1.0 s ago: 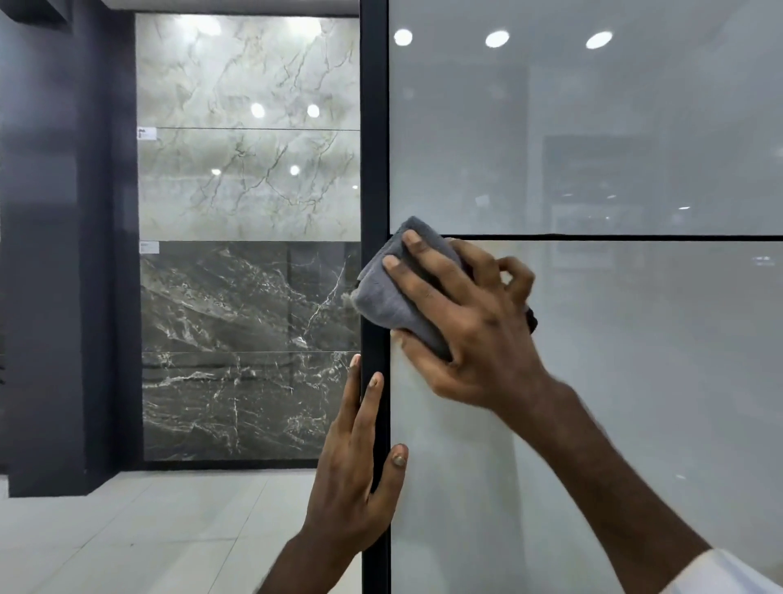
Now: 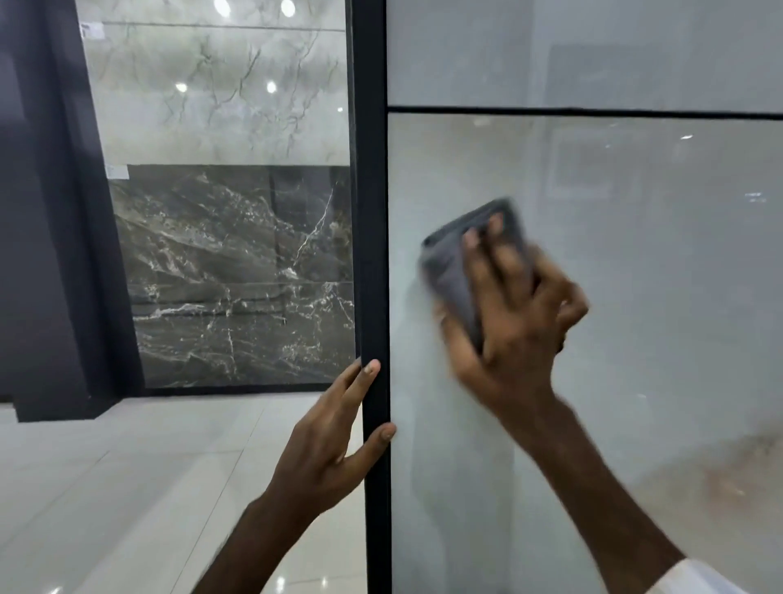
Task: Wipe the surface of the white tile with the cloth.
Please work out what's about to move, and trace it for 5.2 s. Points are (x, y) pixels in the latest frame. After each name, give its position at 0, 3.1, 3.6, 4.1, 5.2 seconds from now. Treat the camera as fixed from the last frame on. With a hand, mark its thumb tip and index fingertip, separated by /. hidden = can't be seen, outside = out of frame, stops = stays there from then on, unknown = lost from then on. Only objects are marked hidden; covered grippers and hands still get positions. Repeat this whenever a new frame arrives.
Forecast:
folded gray cloth: (471, 263) hidden hidden outside (509, 561)

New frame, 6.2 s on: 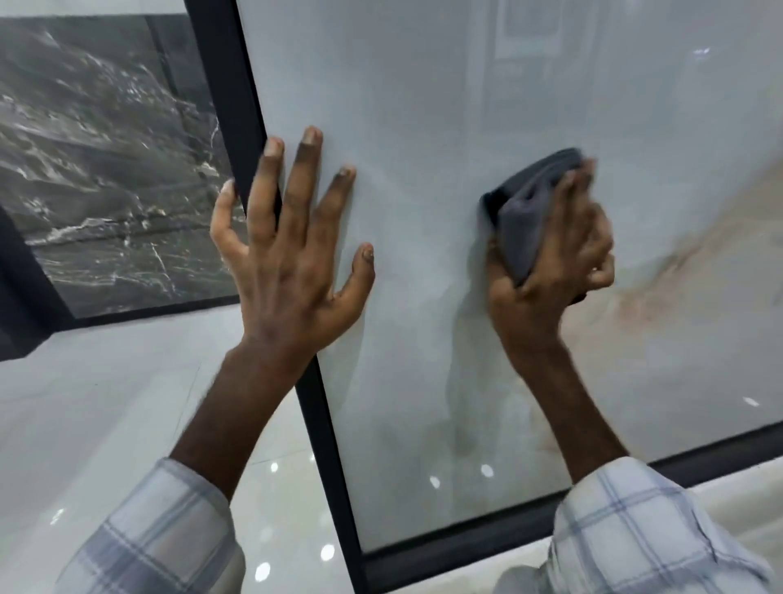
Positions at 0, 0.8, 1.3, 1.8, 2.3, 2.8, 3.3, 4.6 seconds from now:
folded gray cloth: (532, 211) (416, 126) (433, 15) outside outside outside outside outside
left hand: (361, 237)/(335, 163) (333, 95)/outside (359, 108)/outside (360, 103)/(325, 11) (429, 95)/outside (480, 97)/outside (507, 98)/outside (484, 159)/(459, 57)
right hand: (478, 252)/(522, 185) (392, 193)/(428, 43) (413, 70)/outside outside outside outside outside (597, 58)/outside

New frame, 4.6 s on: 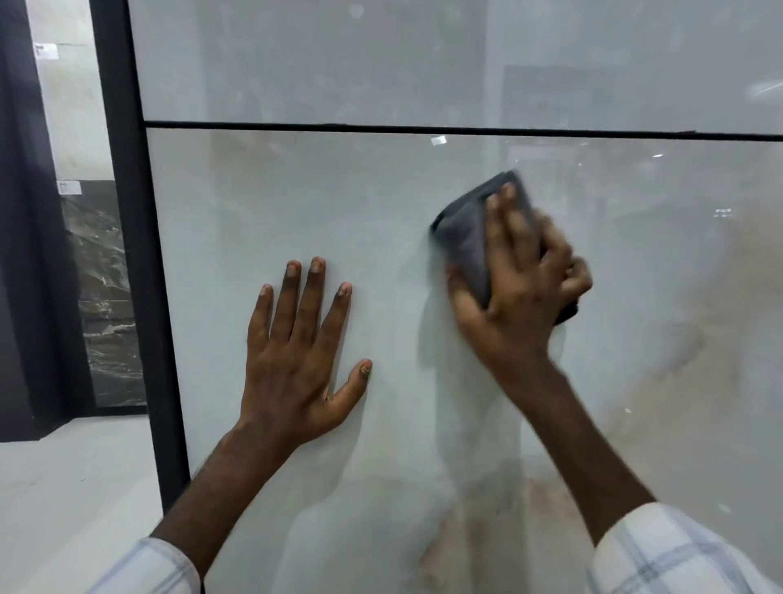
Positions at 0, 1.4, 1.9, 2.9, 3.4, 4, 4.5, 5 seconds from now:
folded gray cloth: (481, 239) (494, 431) outside outside outside outside outside outside
left hand: (360, 348)/(333, 277) (354, 456)/(341, 394) (355, 520)/(334, 462) (358, 571)/(332, 516) (360, 578)/(331, 523) (362, 580)/(331, 526) (369, 583)/(337, 529) (464, 560)/(455, 502)
right hand: (446, 282)/(478, 217) (497, 448)/(515, 395) outside outside outside outside outside outside

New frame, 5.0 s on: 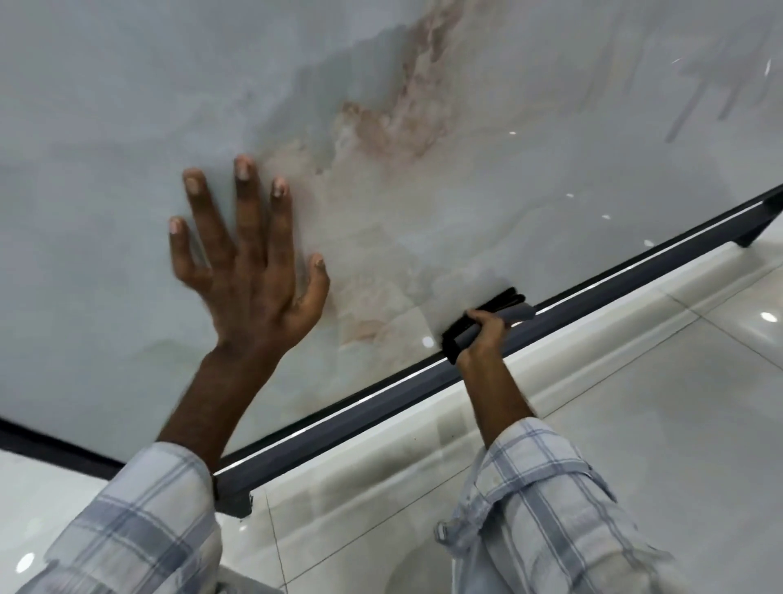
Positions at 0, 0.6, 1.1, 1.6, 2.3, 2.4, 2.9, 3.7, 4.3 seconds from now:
folded gray cloth: (489, 318) (491, 279) (374, 237) (512, 178) (383, 39) outside outside hidden hidden
left hand: (304, 247)/(261, 176) (300, 246)/(252, 182) (302, 248)/(258, 186) (308, 252)/(271, 179) (226, 88)/outside (229, 86)/outside unknown
right hand: (465, 310)/(479, 311) (451, 302)/(475, 295) (366, 275)/(403, 210) (441, 212)/(506, 167) (407, 86)/outside (493, 6)/outside outside unknown

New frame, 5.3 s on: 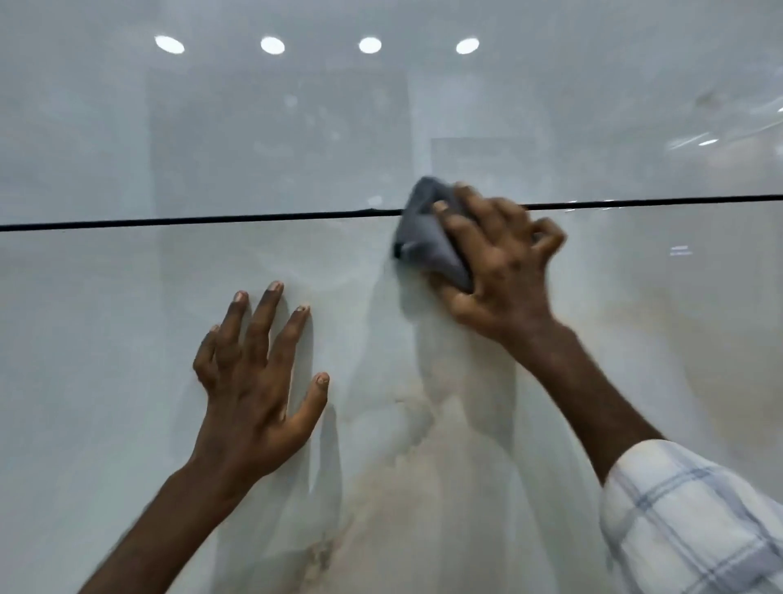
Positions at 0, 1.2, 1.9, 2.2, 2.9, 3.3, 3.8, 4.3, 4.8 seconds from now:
folded gray cloth: (434, 235) (397, 363) (436, 338) (430, 360) (385, 468) (438, 442) (411, 527) (428, 580) outside
left hand: (317, 373)/(295, 308) (306, 413)/(298, 348) (303, 427)/(295, 359) (303, 428)/(294, 359) (286, 520)/(278, 449) (281, 562)/(270, 491) outside/(259, 553) outside/(259, 557) outside/(260, 560)
right hand: (438, 265)/(449, 205) (406, 378)/(393, 326) (454, 346)/(467, 289) (418, 400)/(448, 345) (374, 505)/(390, 458) (415, 483)/(443, 442) (408, 545)/(422, 512) outside/(456, 565) outside

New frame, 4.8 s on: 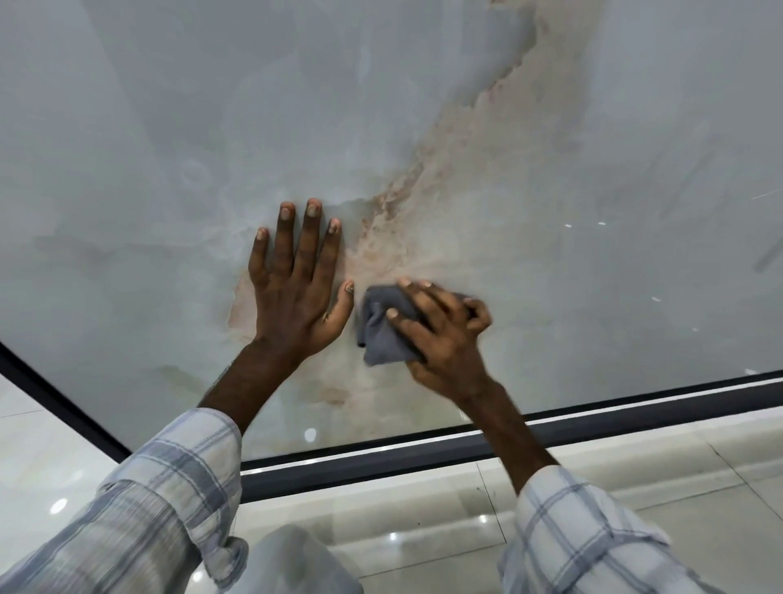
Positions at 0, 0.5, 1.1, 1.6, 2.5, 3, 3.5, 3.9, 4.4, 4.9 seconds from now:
folded gray cloth: (391, 323) (418, 334) (462, 340) (510, 386) (423, 365) (419, 433) (461, 335) (539, 406) (576, 339) (587, 373)
left hand: (344, 273)/(325, 212) (341, 269)/(321, 213) (350, 285)/(325, 231) (358, 361)/(346, 314) (358, 361)/(339, 310) (358, 361)/(341, 313) (367, 364)/(350, 316) (478, 309)/(461, 257) (489, 299)/(478, 244) (494, 298)/(461, 254)
right hand: (412, 331)/(396, 305) (417, 355)/(417, 331) (423, 356)/(462, 344) (501, 384)/(529, 377) (404, 401)/(452, 368) (402, 421)/(417, 416) (462, 369)/(497, 326) (518, 407)/(541, 397) (537, 358)/(598, 335) (546, 387)/(577, 376)

